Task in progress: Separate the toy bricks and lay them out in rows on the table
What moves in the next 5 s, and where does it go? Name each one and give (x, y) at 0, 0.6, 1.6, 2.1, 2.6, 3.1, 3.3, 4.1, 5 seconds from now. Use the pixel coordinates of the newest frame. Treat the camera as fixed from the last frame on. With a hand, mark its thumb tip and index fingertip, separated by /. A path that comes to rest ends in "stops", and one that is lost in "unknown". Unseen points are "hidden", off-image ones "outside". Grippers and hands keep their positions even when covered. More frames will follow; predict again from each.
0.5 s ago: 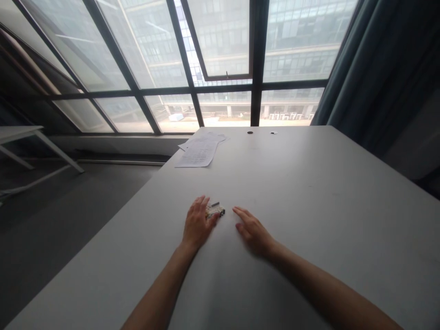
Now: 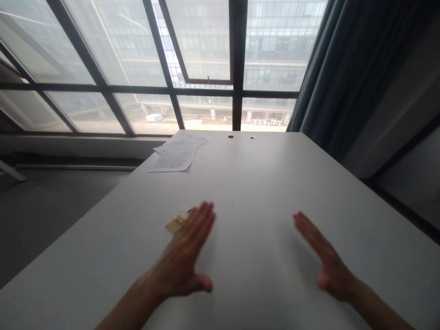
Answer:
pile of small toy bricks: (180, 221) (180, 221) (238, 218) (244, 217) (244, 213) (242, 211) (243, 211) (241, 208) (246, 212)
left hand: (210, 288)/(210, 218) (231, 296)/(240, 252) (244, 228)/(245, 207) (240, 233)/(239, 207) (227, 230)/(230, 216) (229, 233)/(235, 222) (226, 227)/(230, 214) (237, 217)/(238, 216) (225, 215)/(225, 203)

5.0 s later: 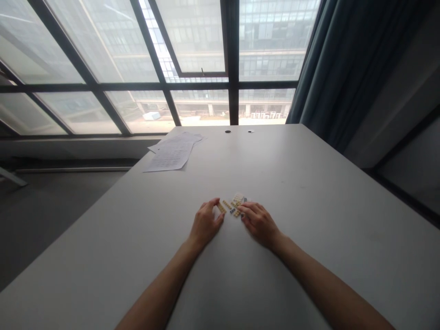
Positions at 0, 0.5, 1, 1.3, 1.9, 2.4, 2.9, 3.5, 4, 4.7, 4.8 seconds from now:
wide long tan brick: (221, 208) (230, 234) (232, 240) (233, 243) (230, 247) (234, 240) (232, 245) (222, 250) (224, 247) stops
left hand: (221, 214)/(221, 201) (228, 242)/(229, 230) (227, 242)/(229, 241) (228, 244)/(229, 242) (224, 238)/(226, 239) (237, 254)/(232, 229) (235, 254)/(232, 229) (222, 254)/(227, 233) (224, 254)/(227, 230) (224, 252)/(228, 234) (224, 252)/(228, 233)
right hand: (244, 219)/(237, 209) (236, 239)/(229, 241) (242, 240)/(237, 238) (243, 238)/(241, 235) (238, 248)/(240, 245) (241, 247)/(242, 246) (239, 255)/(233, 253) (241, 240)/(238, 234) (247, 209)/(238, 199) (241, 207)/(234, 200) (236, 206)/(231, 201)

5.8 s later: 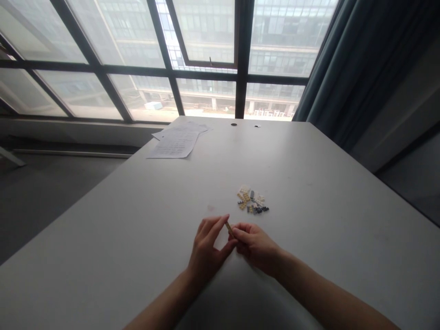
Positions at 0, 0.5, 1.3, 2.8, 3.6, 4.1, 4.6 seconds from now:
thin long tan brick: (229, 228) (234, 231) (233, 235) (238, 230) stops
thin long tan brick: hidden hidden hidden hidden (241, 197) (236, 231) (238, 237)
left hand: (233, 238)/(230, 217) (235, 239)/(235, 222) (230, 234)/(230, 235) (231, 239)/(234, 235) (230, 239)/(234, 236) (226, 236)/(228, 231) (228, 240)/(232, 240)
right hand: (230, 230)/(233, 236) (237, 235)/(238, 234) (236, 255)/(232, 231) (243, 226)/(243, 211) (243, 199)/(235, 195) (241, 232)/(233, 228) (243, 235)/(241, 245)

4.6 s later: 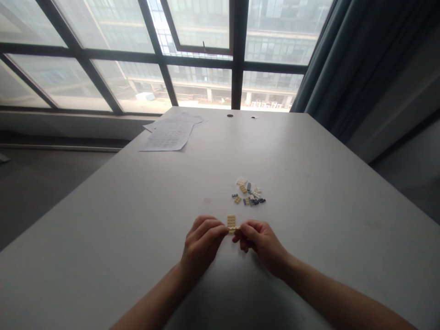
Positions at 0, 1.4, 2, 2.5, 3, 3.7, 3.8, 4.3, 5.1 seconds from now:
thin long tan brick: (234, 229) (232, 242) (241, 223) stops
left hand: (224, 232)/(228, 232) (228, 238)/(231, 239) (230, 233)/(234, 229) (232, 237)/(237, 233) (231, 237)/(237, 232) (228, 234)/(233, 228) (229, 233)/(232, 228) (229, 233)/(233, 227) (242, 236)/(246, 232)
right hand: (239, 228)/(237, 237) (232, 261)/(229, 229) (240, 233)/(239, 214) (236, 233)/(236, 215) (235, 233)/(236, 214) (237, 204)/(240, 195) (242, 205)/(242, 196) (249, 204)/(246, 200) (271, 214)/(262, 214)

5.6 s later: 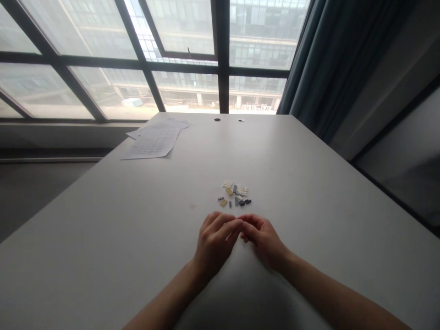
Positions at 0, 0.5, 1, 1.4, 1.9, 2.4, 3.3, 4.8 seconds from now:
small narrow tan brick: (243, 221) (239, 226) (235, 223) (232, 223) stops
short wide tan brick: (223, 203) (223, 203) (223, 203) (223, 203) (223, 203) (223, 203) (236, 211) (237, 221)
left hand: (239, 228)/(243, 226) (238, 229)/(237, 228) (218, 247)/(225, 235) (218, 251)/(224, 237) (217, 245)/(222, 233) (217, 231)/(221, 222) (233, 214)/(235, 209) (221, 232)/(221, 215)
right hand: (241, 225)/(239, 223) (242, 228)/(240, 219) (239, 226)/(233, 222) (234, 224)/(229, 219) (233, 225)/(229, 218) (236, 219)/(233, 214) (239, 211)/(235, 221) (243, 224)/(237, 218)

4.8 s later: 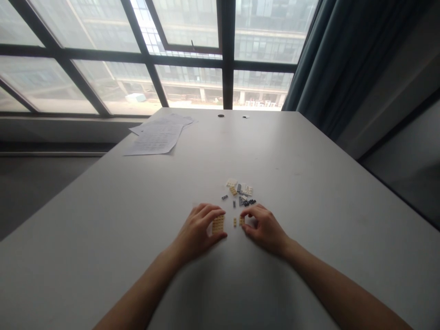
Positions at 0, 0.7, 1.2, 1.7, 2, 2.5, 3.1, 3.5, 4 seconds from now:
left hand: (225, 232)/(225, 214) (236, 240)/(237, 224) (231, 233)/(233, 225) (233, 237)/(236, 224) (226, 232)/(227, 213) (221, 234)/(224, 214) (219, 235)/(221, 215) stops
right hand: (248, 224)/(242, 218) (246, 223)/(241, 215) (238, 228)/(232, 218) (240, 225)/(238, 219) (240, 226)/(238, 217) (240, 226)/(237, 217) (232, 242)/(225, 228) (231, 243)/(224, 229) (231, 243)/(221, 228)

